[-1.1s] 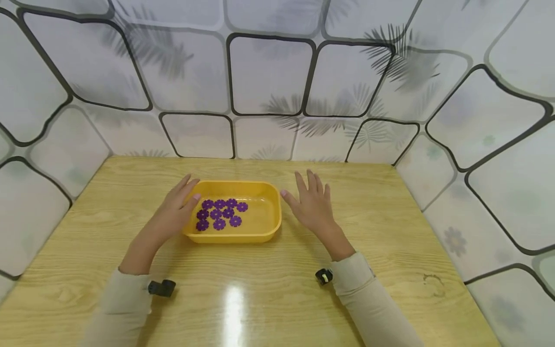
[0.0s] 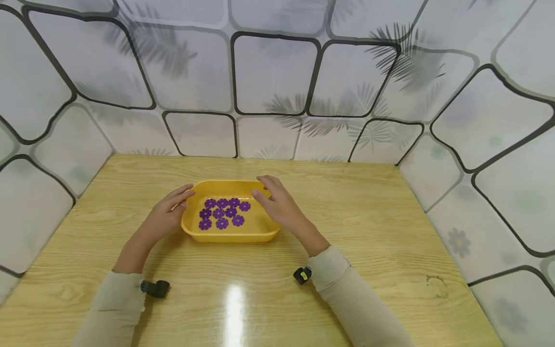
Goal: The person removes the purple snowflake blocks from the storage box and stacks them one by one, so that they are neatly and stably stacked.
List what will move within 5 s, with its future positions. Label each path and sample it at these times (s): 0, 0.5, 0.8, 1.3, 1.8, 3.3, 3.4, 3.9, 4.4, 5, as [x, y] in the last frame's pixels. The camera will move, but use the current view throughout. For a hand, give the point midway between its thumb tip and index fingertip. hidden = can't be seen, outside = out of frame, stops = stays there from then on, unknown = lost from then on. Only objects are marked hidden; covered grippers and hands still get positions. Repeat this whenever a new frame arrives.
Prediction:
purple snowflake block: [245, 205] [245, 205] [245, 205] [243, 204] [244, 205] [244, 193] [245, 193] [260, 193] [303, 195] [317, 212]
right hand: [255, 184] [243, 197] [242, 200] [242, 202] [242, 207] [243, 193] [244, 194] [259, 194] [300, 194] [314, 211]

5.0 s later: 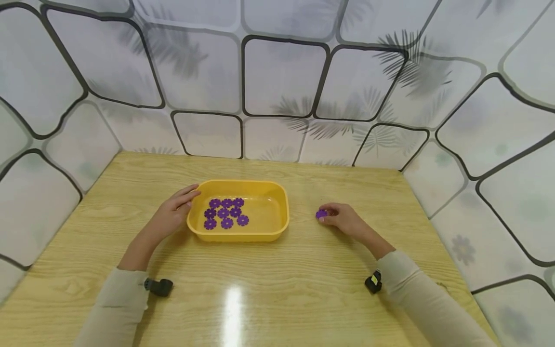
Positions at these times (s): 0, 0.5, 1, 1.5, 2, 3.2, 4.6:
purple snowflake block: [243, 220] [243, 220] [243, 220] [243, 220] [243, 220] [242, 218] [256, 202]
right hand: [318, 214] [317, 216] [313, 207] [272, 195] [244, 208] [241, 217] [254, 204]

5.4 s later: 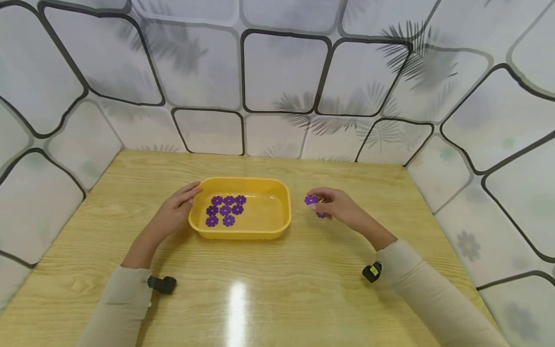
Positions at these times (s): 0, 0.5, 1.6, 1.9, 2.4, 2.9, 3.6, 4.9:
purple snowflake block: [311, 200] [324, 208] [321, 212] stops
purple snowflake block: [238, 209] [238, 209] [238, 209] [238, 209] [238, 209] [237, 210] [236, 211] [247, 200]
right hand: [308, 199] [321, 209] [297, 191] [257, 194] [234, 206] [235, 209] [233, 213] [242, 203]

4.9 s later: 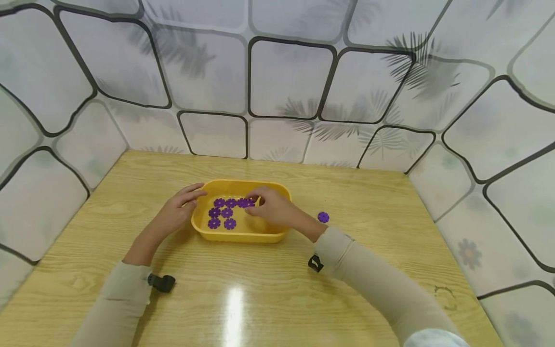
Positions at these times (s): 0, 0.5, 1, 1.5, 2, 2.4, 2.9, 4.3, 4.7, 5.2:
purple snowflake block: [250, 202] [277, 201] [311, 206] [324, 214] [324, 215] [324, 215] hidden [323, 217] stops
right hand: [245, 205] [274, 203] [307, 206] [323, 214] [322, 215] [321, 215] [296, 196] [240, 202] [240, 205] [241, 207]

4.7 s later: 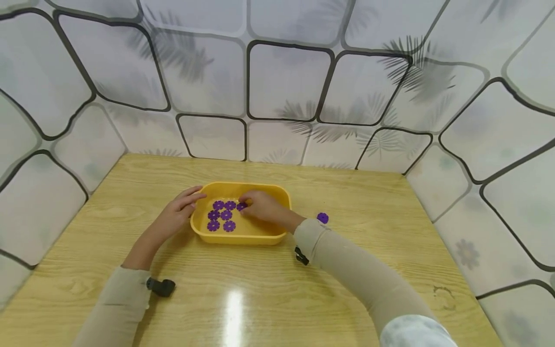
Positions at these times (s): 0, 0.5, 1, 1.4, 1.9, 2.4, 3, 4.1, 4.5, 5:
purple snowflake block: [242, 206] [242, 209] [242, 211] [241, 212] [239, 212] [237, 215] [239, 214] [240, 208] [248, 200] [274, 200]
right hand: [239, 207] [240, 209] [241, 211] [239, 212] [237, 214] [235, 215] [236, 217] [237, 210] [244, 203] [270, 203]

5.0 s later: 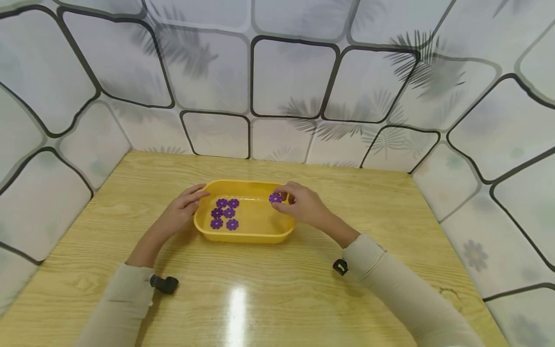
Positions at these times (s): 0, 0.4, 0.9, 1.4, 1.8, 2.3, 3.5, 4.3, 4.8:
purple snowflake block: [277, 198] [303, 200] [325, 206] [331, 208] [332, 213] [327, 215] hidden [326, 217] [326, 217]
right hand: [273, 200] [299, 203] [322, 207] [327, 209] [329, 213] [324, 216] [292, 196] [235, 218] [231, 225]

